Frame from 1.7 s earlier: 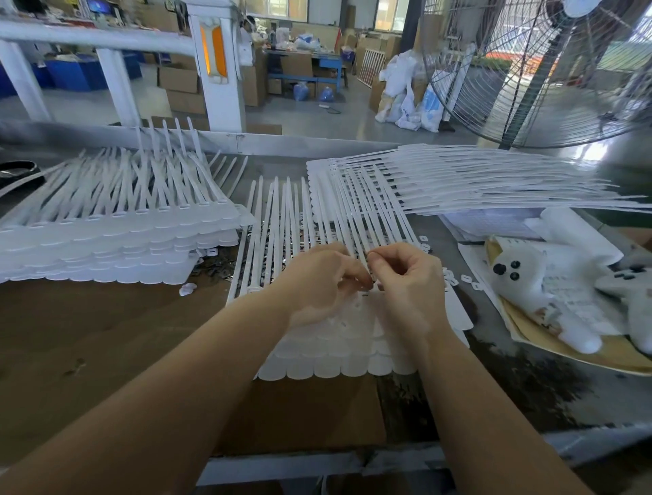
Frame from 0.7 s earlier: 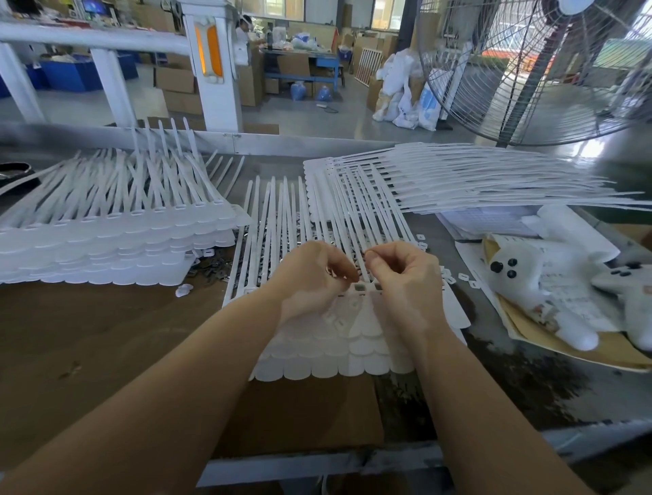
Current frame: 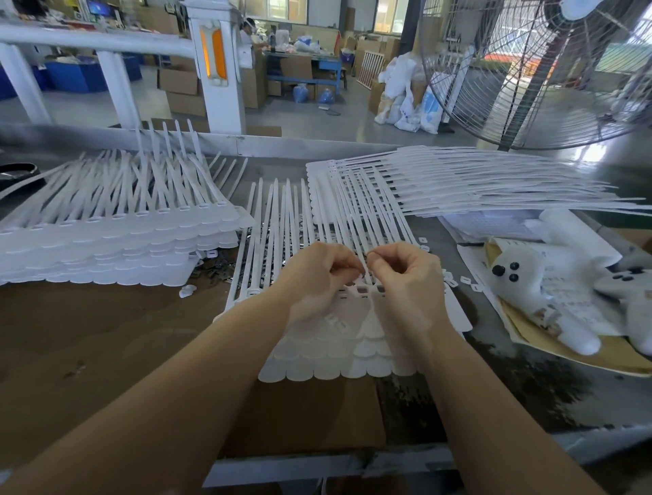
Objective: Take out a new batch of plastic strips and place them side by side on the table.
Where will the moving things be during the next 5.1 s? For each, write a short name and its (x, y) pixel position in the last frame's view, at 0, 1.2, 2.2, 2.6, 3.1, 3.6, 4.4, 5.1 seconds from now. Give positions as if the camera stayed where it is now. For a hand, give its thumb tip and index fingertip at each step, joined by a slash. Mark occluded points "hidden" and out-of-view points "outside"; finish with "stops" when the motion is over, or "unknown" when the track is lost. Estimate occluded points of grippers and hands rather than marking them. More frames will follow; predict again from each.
left hand: (356, 271)/(368, 272) (368, 281)/(370, 280) (350, 277)/(355, 277) (335, 327)/(340, 319) (359, 275)/(364, 272) (366, 264)/(372, 262) (360, 291)/(357, 266) (353, 285)/(356, 268)
right hand: (372, 252)/(365, 254) (380, 271)/(377, 272) (378, 272)/(372, 274) (378, 272)/(370, 272) (373, 264)/(365, 264) (373, 266)/(368, 260) (378, 267)/(372, 267) (369, 280)/(364, 276)

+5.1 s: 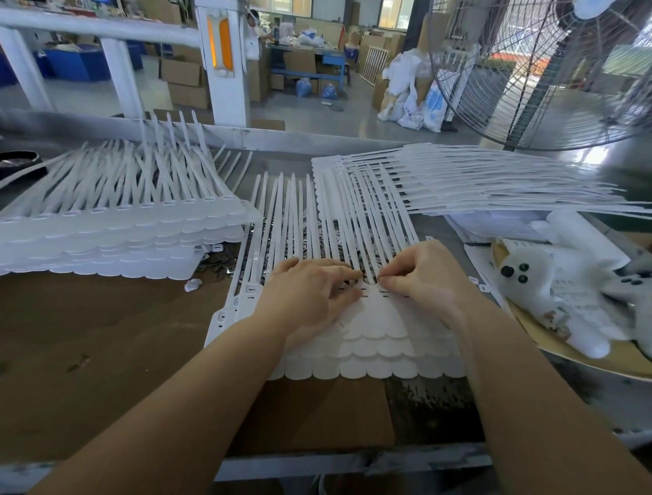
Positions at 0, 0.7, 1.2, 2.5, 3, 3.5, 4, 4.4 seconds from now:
left hand: (361, 282)/(363, 265) (360, 280)/(364, 264) (357, 279)/(364, 265) (348, 275)/(363, 266) stops
right hand: (376, 278)/(372, 274) (379, 279)/(372, 278) (375, 286)/(379, 271) (401, 277)/(395, 273) (394, 283)/(393, 280) (391, 286)/(393, 279) (408, 283)/(392, 283) (387, 268)/(379, 266)

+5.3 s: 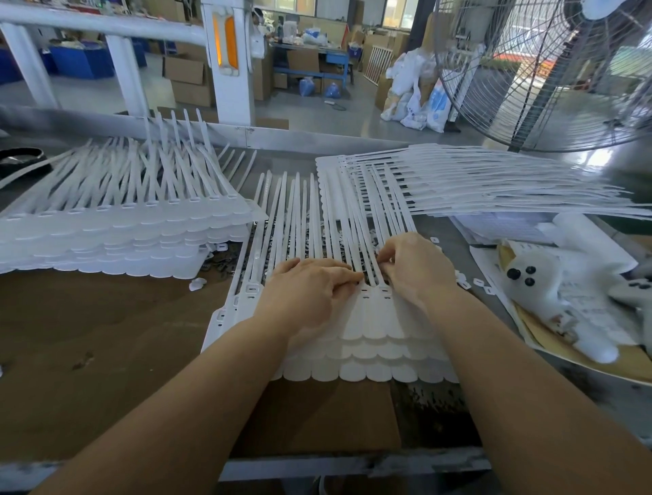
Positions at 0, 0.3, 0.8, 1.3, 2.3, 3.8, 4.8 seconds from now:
right hand: (386, 259)/(376, 258) (384, 261)/(372, 252) (387, 254)/(377, 230) (381, 240)/(368, 230) (380, 285)/(371, 282) (423, 276)/(419, 273) (426, 279)/(423, 280)

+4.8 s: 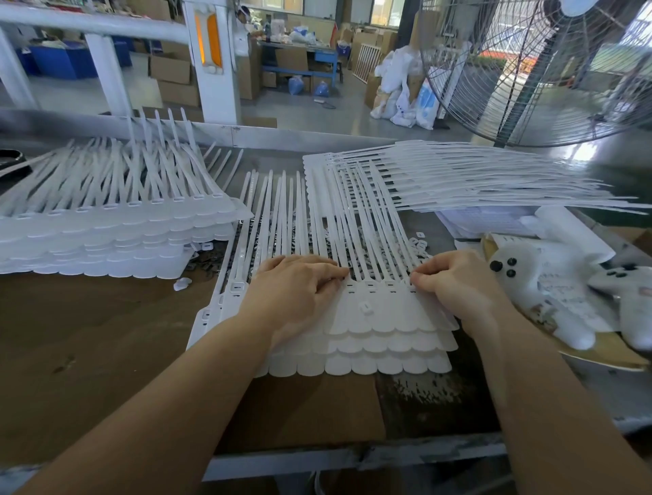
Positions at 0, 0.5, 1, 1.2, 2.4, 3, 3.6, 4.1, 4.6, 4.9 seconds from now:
right hand: (411, 273)/(407, 274) (412, 268)/(410, 269) (422, 262)/(407, 266) (419, 261)/(407, 268) (401, 281)/(409, 272) (357, 303)/(357, 298) (383, 278)/(374, 275) (395, 273)/(386, 269) (427, 266)/(424, 262) (427, 270)/(423, 271)

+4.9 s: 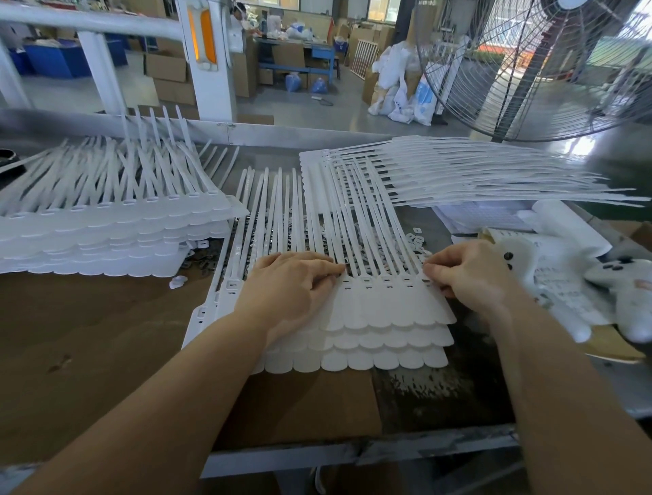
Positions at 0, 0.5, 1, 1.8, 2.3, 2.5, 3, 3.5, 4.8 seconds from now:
stack of white plastic seal strips: (320, 270) (320, 270) (320, 270) (320, 270) (316, 271) (318, 270) (319, 270) (323, 271) (339, 283)
left hand: (336, 268)/(350, 258) (338, 267)/(350, 257) (336, 268)/(349, 258) (292, 259)/(315, 243) (232, 268)/(223, 246) (239, 276)/(226, 245) (245, 280)/(225, 242) (250, 283)/(231, 239) (261, 284)/(249, 236)
right hand: (423, 266)/(419, 267) (421, 275)/(421, 274) (417, 282)/(420, 275) (417, 269)/(423, 261) (402, 274)/(414, 278) (399, 265)/(410, 282) (392, 261)/(396, 270) (397, 261)/(399, 260) (426, 283)/(415, 263)

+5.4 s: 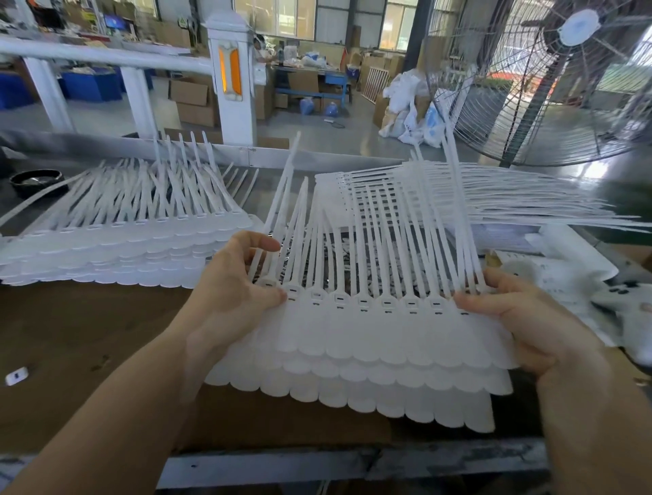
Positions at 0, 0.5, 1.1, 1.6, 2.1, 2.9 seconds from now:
stack of white plastic seal strips: (361, 295) (351, 283) (357, 241) (344, 267) (344, 271) (342, 271)
left hand: (288, 286)/(282, 243) (283, 281)/(279, 247) (281, 243)/(273, 214) (280, 265)/(276, 236) (280, 268)/(272, 249) (295, 311)/(288, 271)
right hand: (450, 302)/(441, 279) (430, 282)/(427, 264) (443, 242)/(443, 213) (416, 267)/(412, 256) (408, 269)/(413, 260) (413, 297)/(397, 275)

